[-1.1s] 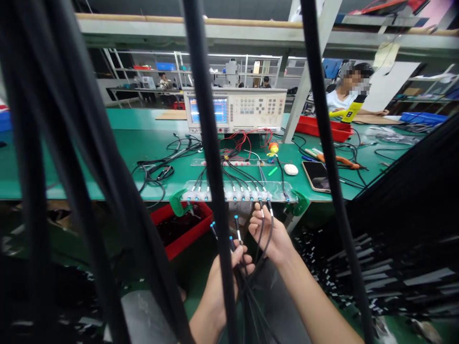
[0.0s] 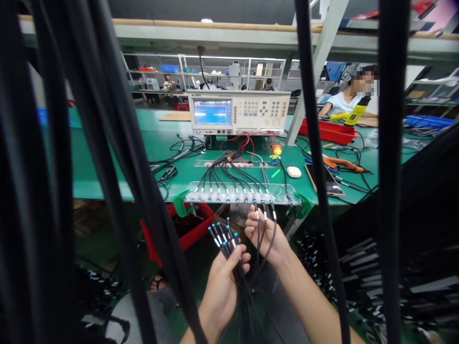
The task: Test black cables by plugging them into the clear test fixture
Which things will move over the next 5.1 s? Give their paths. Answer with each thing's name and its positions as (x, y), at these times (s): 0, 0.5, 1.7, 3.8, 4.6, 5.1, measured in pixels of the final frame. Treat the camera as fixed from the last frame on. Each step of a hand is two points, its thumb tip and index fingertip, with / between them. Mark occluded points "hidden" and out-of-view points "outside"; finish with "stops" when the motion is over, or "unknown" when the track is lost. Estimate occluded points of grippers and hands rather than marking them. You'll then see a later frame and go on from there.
bundle of black cables: (227, 247) (224, 249) (226, 245) (216, 248) (208, 256) (217, 249)
black cable with blue tip: hidden (239, 245) (249, 219) stops
left hand: (242, 247)/(240, 241) (241, 247)/(239, 239) (237, 245)/(240, 244) (223, 246)/(226, 243) (223, 251)/(223, 247) (220, 250)/(222, 245)
right hand: (258, 210)/(254, 207) (240, 240)/(232, 238) (249, 204)/(246, 205) (227, 215)/(223, 214) (227, 210)/(220, 212) (228, 210)/(223, 210)

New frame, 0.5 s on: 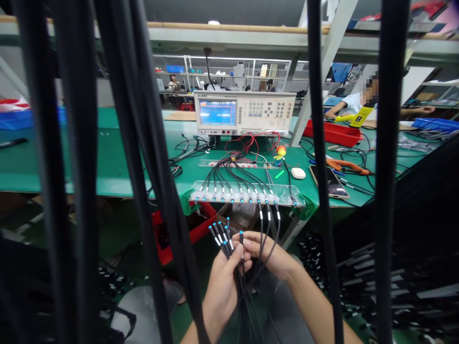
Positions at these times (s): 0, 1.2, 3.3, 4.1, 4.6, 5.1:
bundle of black cables: (227, 247) (229, 245) (220, 247) (211, 254) (220, 248) (210, 257)
black cable with blue tip: (242, 245) (252, 220) stops
left hand: (244, 247)/(241, 239) (240, 245)/(243, 243) (226, 245)/(229, 242) (226, 250)/(226, 246) stops
right hand: (243, 240)/(235, 238) (252, 204)/(249, 205) (230, 214)/(226, 214) (231, 210)/(224, 211) (231, 209)/(226, 209) (231, 209)/(228, 211)

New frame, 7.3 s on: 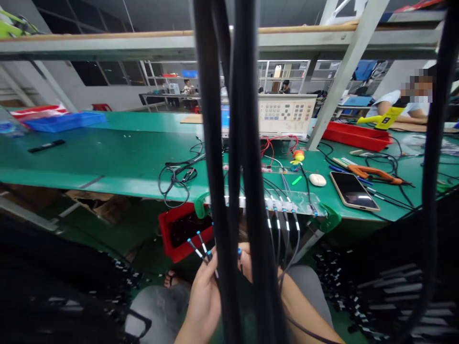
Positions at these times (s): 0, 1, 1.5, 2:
black cable with blue tip: (240, 256) (245, 268) (247, 274) (245, 273)

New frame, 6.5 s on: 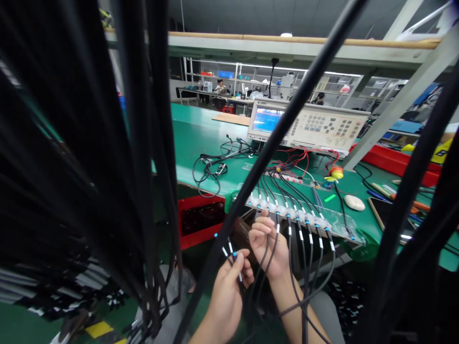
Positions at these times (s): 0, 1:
right hand: (265, 218)/(269, 209) (249, 226)/(244, 226)

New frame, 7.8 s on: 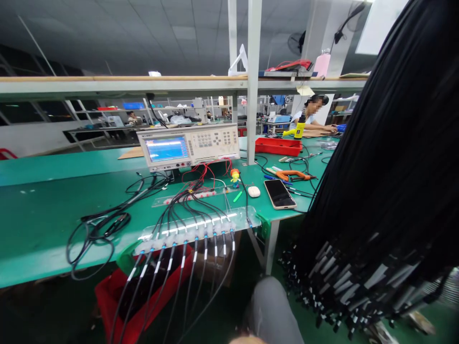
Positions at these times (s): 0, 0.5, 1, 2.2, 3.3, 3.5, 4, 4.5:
bundle of black cables: hidden (265, 301) (231, 321) hidden (230, 310) (235, 310) (236, 311) (236, 315)
black cable with gray sleeve: hidden hidden hidden (265, 283) (257, 266) (258, 265) (258, 265) (268, 283)

